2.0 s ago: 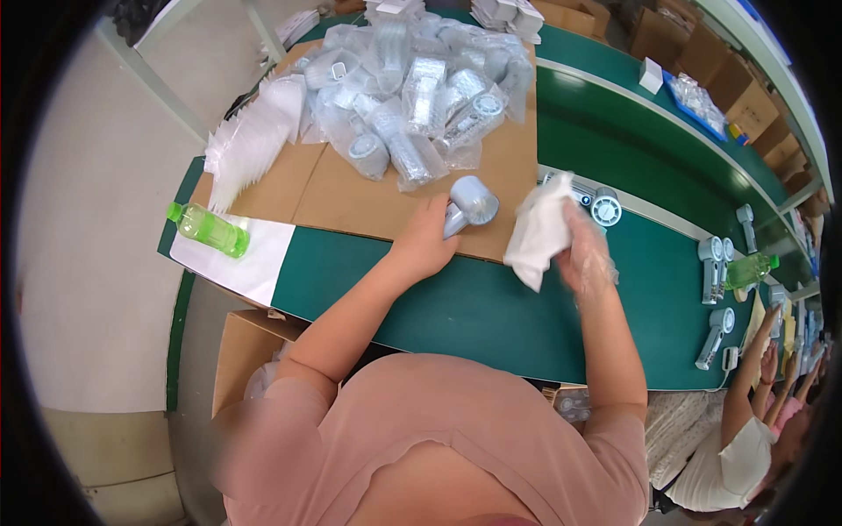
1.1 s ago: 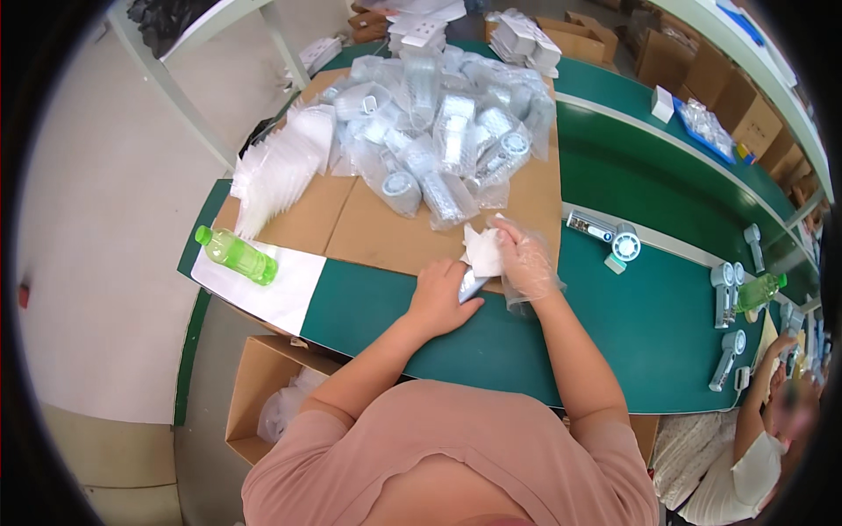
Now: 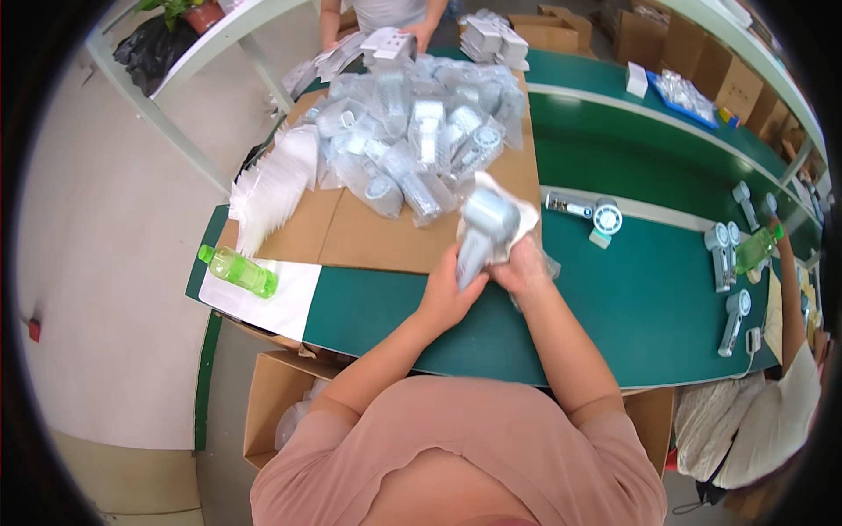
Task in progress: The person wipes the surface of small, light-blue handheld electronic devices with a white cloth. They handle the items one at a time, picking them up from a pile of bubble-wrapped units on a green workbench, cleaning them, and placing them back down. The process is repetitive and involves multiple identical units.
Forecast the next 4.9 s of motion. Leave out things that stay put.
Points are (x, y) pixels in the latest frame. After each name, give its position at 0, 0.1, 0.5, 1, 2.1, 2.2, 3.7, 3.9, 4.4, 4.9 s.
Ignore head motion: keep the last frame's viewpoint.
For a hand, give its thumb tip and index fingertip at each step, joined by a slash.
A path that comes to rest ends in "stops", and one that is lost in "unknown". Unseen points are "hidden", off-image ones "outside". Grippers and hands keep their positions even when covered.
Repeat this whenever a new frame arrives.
white cloth: (517, 218) (519, 214) (515, 226) (515, 268) (520, 274) (522, 272) (489, 302) (496, 291) (505, 286) (506, 276)
light-blue handheld fan: (483, 231) (476, 223) (534, 219) (535, 218) (544, 215) (545, 215) (471, 245) (479, 228) (487, 221) (510, 216)
bubble-wrap bag: hidden hidden hidden hidden (400, 186) (408, 196) (453, 186) (473, 166) (480, 166) (491, 186)
left hand: (483, 278)/(463, 246) (484, 268)/(460, 238) (498, 299)/(486, 279) (343, 192)/(339, 184) (425, 217)/(421, 217) (452, 239)/(446, 236) (466, 248)/(473, 243) (465, 251)/(468, 238) (452, 217)/(457, 208) (490, 246)/(486, 233)
right hand: (512, 205)/(492, 200) (523, 197)/(506, 189) (517, 221)/(511, 211) (507, 255)/(510, 250) (529, 266)/(531, 241) (530, 265)/(532, 240) (483, 273)/(480, 275) (497, 261)/(489, 262) (511, 257)/(495, 261) (517, 250)/(507, 253)

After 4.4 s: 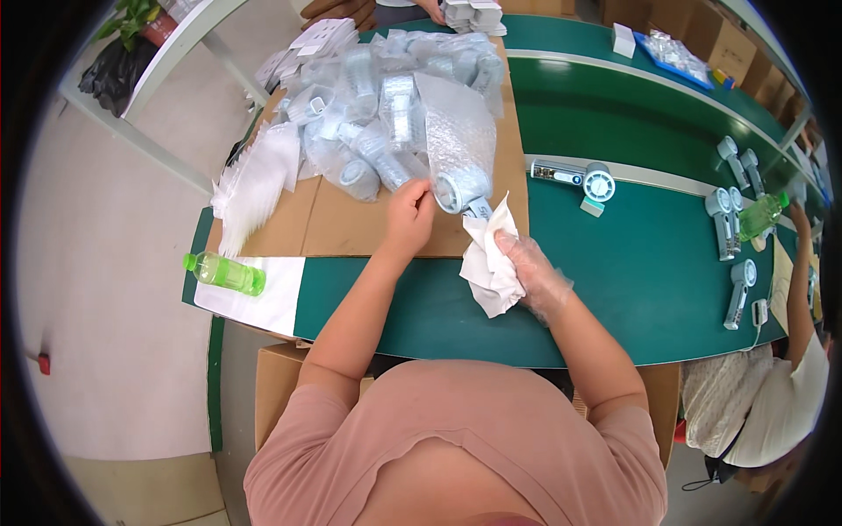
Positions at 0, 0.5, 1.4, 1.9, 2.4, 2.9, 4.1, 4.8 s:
white cloth: (492, 263) (494, 252) (491, 299) (599, 240) (621, 237) hidden hidden (644, 232)
light-blue handheld fan: (467, 196) (494, 188) (475, 261) (336, 126) (346, 124) (356, 122) stops
bubble-wrap bag: (457, 138) (470, 157) (476, 253) (334, 120) (345, 121) (356, 122) stops
left hand: (432, 194)/(436, 184) (475, 221)/(469, 208) (458, 207)/(457, 216) (358, 127)/(354, 123) (291, 131)/(380, 99) (488, 59)/(713, 105) (257, 219)/(640, 87) (345, 105)/(537, 71)
right hand: (496, 233)/(480, 237) (503, 224)/(495, 227) (509, 295)/(492, 272) (619, 221)/(609, 213) (636, 224)/(625, 213) (637, 225)/(622, 217) (633, 223)/(618, 216) (653, 236)/(652, 219)

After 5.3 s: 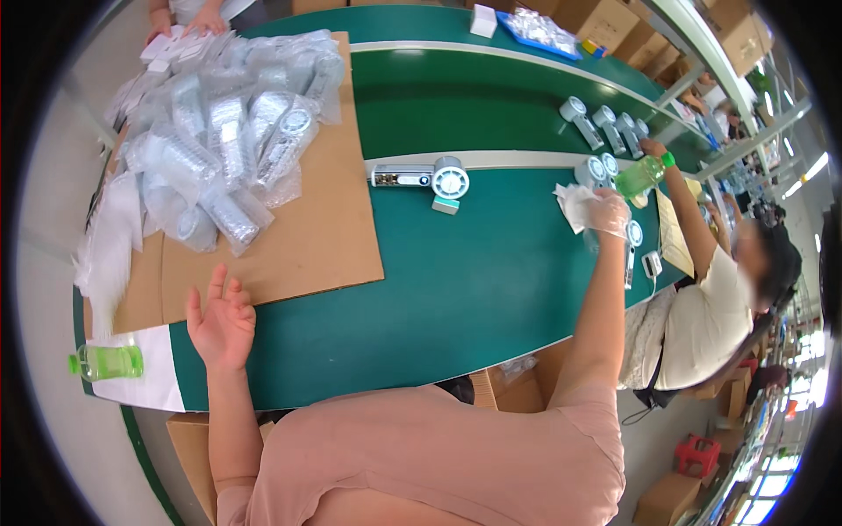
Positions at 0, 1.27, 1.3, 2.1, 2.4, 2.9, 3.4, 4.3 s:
white cloth: (575, 205) (391, 241) (387, 245) (387, 246) (397, 249) (304, 234) (301, 235) (371, 201)
light-blue handheld fan: (593, 179) (294, 248) (294, 249) (294, 253) (293, 255) (290, 279) (301, 278) (333, 250)
left hand: (196, 286)/(226, 263) (316, 282)/(289, 243) (317, 283)/(290, 244) (315, 285)/(292, 249) (315, 287)/(294, 251) (309, 293)/(297, 262) (318, 304)/(301, 277) (353, 292)/(334, 272)
right hand: (593, 199)/(596, 195) (399, 215)/(386, 200) (397, 215)/(383, 200) (415, 241)/(406, 226) (442, 226)/(415, 207) (343, 252)/(341, 240) (308, 236)/(302, 221) (367, 211)/(353, 196)

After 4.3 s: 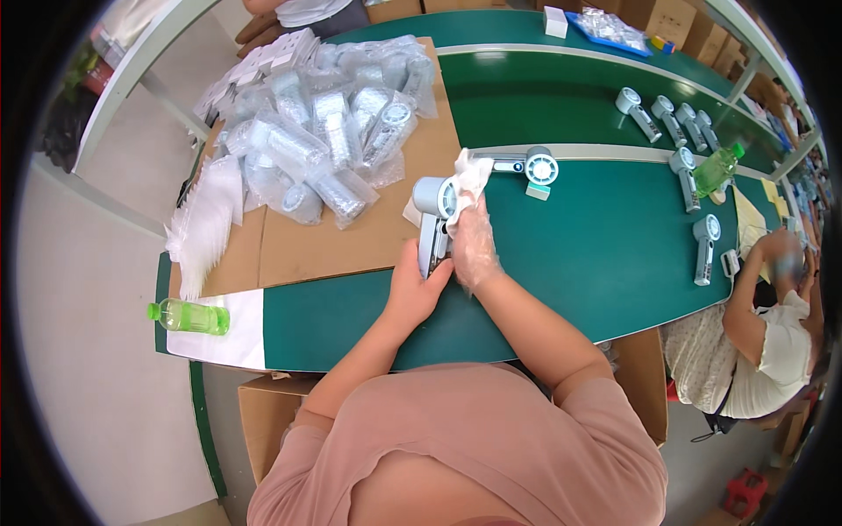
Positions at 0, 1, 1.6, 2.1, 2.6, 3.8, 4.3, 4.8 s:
white cloth: (468, 181) (459, 205) (449, 233) (456, 229) (466, 233) (455, 268) (442, 256) (467, 262)
light-blue handheld fan: (434, 220) (473, 186) (463, 176) (467, 173) (467, 172) (416, 217) (432, 195) (436, 214)
bubble-wrap bag: hidden hidden (224, 183) (228, 172) (329, 236) (361, 180) (411, 155) (403, 201)
left hand: (449, 265)/(432, 246) (437, 260)/(446, 275) (257, 203)/(251, 190) (250, 188)/(238, 174) (396, 243)/(384, 235) (438, 244)/(435, 240) (436, 227)/(439, 219) (427, 226)/(429, 224)
right hand: (465, 190)/(452, 178) (466, 192)/(452, 191) (443, 235)/(443, 213) (451, 230)/(450, 212) (459, 228)/(459, 213) (441, 243)/(437, 245) (456, 226)/(431, 234) (472, 232)/(455, 236)

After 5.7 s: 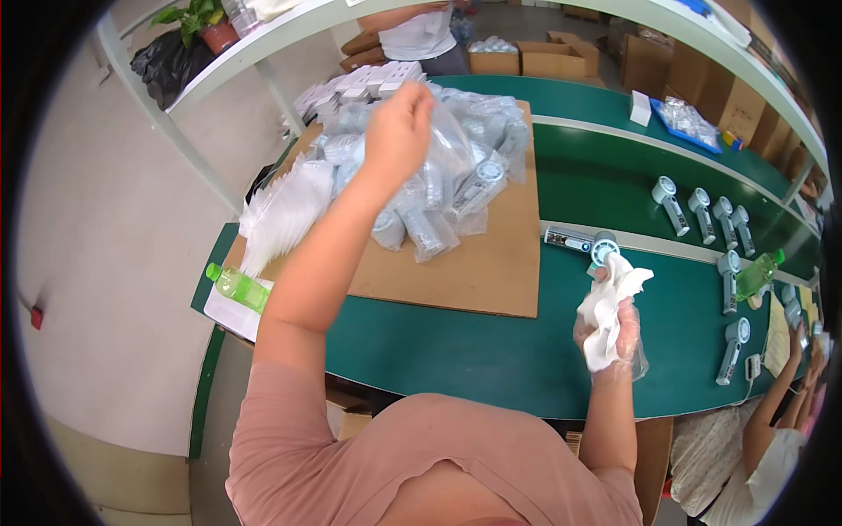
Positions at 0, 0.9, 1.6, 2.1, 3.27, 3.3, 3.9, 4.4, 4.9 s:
white cloth: (609, 305) (700, 215) (653, 211) (525, 278) (480, 260) (482, 257) (483, 278) (482, 277) (466, 280)
light-blue handheld fan: (670, 205) (670, 205) (661, 189) (476, 271) (456, 301) (456, 302) (466, 262) (495, 262) (488, 249)
left hand: (430, 103)/(427, 102) (471, 279)/(474, 265) (475, 303)/(476, 298) (490, 301)/(486, 277) (459, 322)/(453, 295) (459, 321)/(453, 294) (481, 319)/(467, 280) (493, 319)/(487, 279) (483, 329)/(490, 313)
right hand: (634, 294)/(607, 268) (705, 221)/(700, 221) (679, 203)/(667, 205) (559, 270)/(535, 257) (477, 273)/(475, 265) (480, 268)/(478, 260) (495, 271)/(474, 277) (484, 268)/(482, 260) (469, 289)/(472, 268)

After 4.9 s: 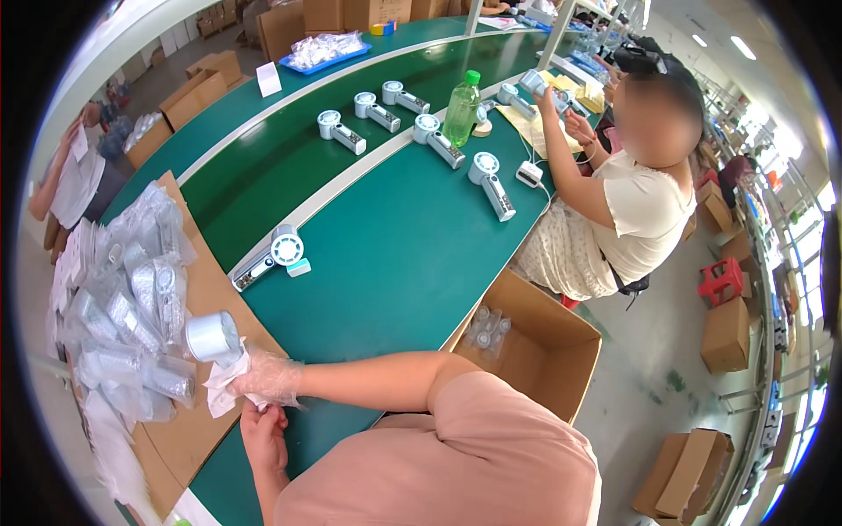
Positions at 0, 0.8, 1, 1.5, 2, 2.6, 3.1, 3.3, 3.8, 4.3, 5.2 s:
white cloth: (226, 387) (227, 357) (239, 349) (227, 353) (221, 363) (209, 368) (204, 367) (201, 367) (208, 380) (237, 365) (238, 361)
light-blue handheld fan: (217, 343) (220, 312) (238, 301) (208, 323) (191, 347) (182, 372) (166, 364) (162, 366) (180, 388) (226, 324) (221, 347)
left hand: (274, 406)/(267, 387) (285, 412)/(283, 403) (293, 405)/(291, 398) (283, 405)/(280, 398) (280, 405)/(278, 399) (275, 410)/(275, 406) (267, 411)/(268, 409) (265, 407)/(267, 407) (276, 410)/(274, 406) (148, 435)/(135, 430) (92, 419)/(93, 424)
right hand: (234, 391)/(221, 371) (233, 369)/(225, 348) (239, 354)/(228, 336) (234, 367)/(222, 339) (228, 380)/(217, 363) (218, 386)/(212, 371) (217, 387)/(204, 369) (215, 389)/(202, 368) (206, 399)/(203, 379) (239, 371)/(231, 345) (240, 380)/(225, 348)

